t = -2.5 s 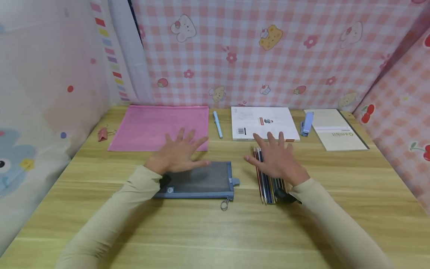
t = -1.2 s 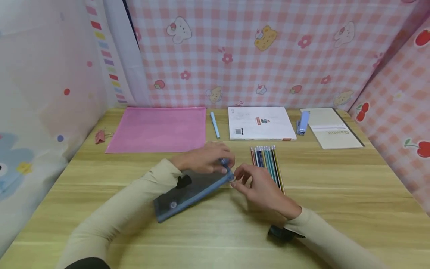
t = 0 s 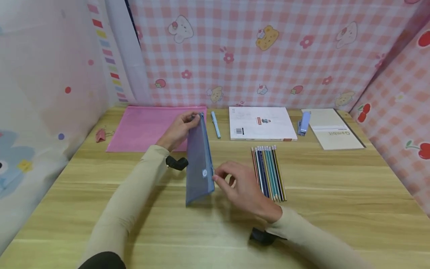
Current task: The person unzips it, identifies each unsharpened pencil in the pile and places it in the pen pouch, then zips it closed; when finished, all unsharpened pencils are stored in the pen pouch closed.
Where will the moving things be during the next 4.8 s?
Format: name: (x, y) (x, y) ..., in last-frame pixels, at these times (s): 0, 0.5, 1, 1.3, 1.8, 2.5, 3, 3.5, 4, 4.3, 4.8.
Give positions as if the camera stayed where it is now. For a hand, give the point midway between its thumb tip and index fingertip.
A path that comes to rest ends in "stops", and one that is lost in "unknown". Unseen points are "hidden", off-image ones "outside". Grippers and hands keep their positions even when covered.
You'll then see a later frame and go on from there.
black striped unsharpened pencil: (261, 174) (261, 174) (261, 174) (261, 174) hidden hidden hidden (260, 171) (237, 144) (221, 147) (208, 152)
red sharpened pencil: (256, 174) (256, 174) (256, 174) (256, 174) (256, 174) (256, 174) (253, 174) (240, 174) stops
teal sharpened pencil: (259, 174) (259, 174) (259, 174) (259, 174) hidden hidden (256, 175) (246, 175) stops
left hand: (202, 118) (204, 121) (204, 130) (205, 129) (207, 140) (208, 148) (208, 146) (206, 145) (208, 144) (210, 143) (207, 139)
right hand: (213, 176) (214, 189) (216, 188) (216, 186) (225, 174) (254, 163) (255, 164) (251, 160) (234, 132) (221, 135) (210, 148)

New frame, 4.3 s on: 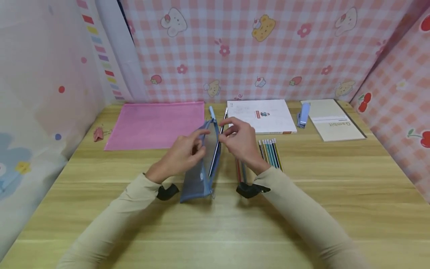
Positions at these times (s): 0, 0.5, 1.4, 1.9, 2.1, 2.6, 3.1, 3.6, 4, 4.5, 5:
blue mesh pen pouch: (202, 162) (203, 161) (206, 160) (205, 160) (206, 160) (207, 161) (208, 161) (211, 163) (210, 162) stops
black striped unsharpened pencil: (218, 143) (205, 148) hidden hidden hidden hidden hidden hidden hidden hidden hidden
dark striped unsharpened pencil: (264, 164) (264, 164) (264, 164) (264, 170) (262, 171) (257, 171) (245, 154) (222, 143) (216, 148) hidden hidden
right hand: (218, 131) (207, 144) (257, 150) (259, 160) (256, 160) (248, 160) (238, 141) (225, 130) (215, 145) (239, 142) (264, 159)

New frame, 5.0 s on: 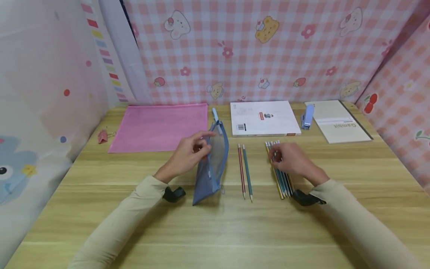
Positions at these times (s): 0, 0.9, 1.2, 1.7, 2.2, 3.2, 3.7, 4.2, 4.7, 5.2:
yellow striped unsharpened pencil: (274, 171) (259, 172) (244, 153) (222, 144) hidden hidden hidden hidden hidden hidden
black striped unsharpened pencil: (284, 168) (284, 168) (284, 168) (284, 168) (284, 168) (284, 168) (283, 171) (281, 172) (273, 163) (243, 149)
left hand: (212, 140) (212, 141) (214, 142) (212, 140) (209, 139) stops
right hand: (268, 161) (248, 160) (237, 141) (220, 134) (218, 140) (278, 158) (277, 165) (273, 166) (264, 158) (239, 145)

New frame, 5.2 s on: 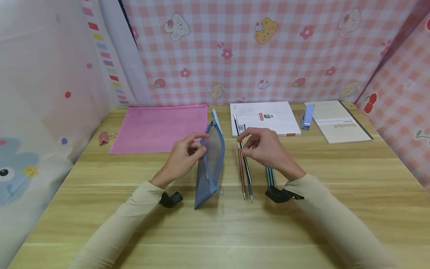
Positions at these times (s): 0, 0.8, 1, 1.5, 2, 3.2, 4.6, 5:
black striped unsharpened pencil: (243, 149) (217, 144) (216, 148) hidden hidden hidden hidden hidden
yellow striped unsharpened pencil: hidden (289, 168) (289, 168) (289, 168) (289, 168) (281, 162) (212, 151) hidden
right hand: (239, 146) (214, 144) (213, 149) (224, 144) (271, 149) (271, 153) (211, 152) (222, 159)

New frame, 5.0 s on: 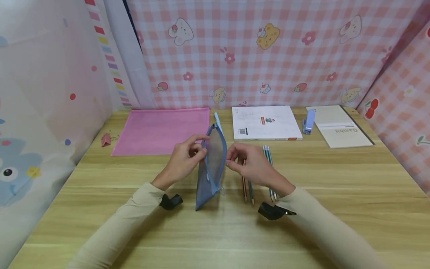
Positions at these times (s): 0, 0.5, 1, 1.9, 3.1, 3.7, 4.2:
blue mesh pen pouch: (211, 167) (211, 167) (211, 167) (212, 161) (199, 179) (190, 181) (194, 180)
left hand: (207, 143) (207, 144) (208, 145) (200, 192) (183, 209) (151, 195) (160, 189)
right hand: (224, 162) (219, 193) (215, 183) (204, 180) (231, 135) (229, 183) (228, 190)

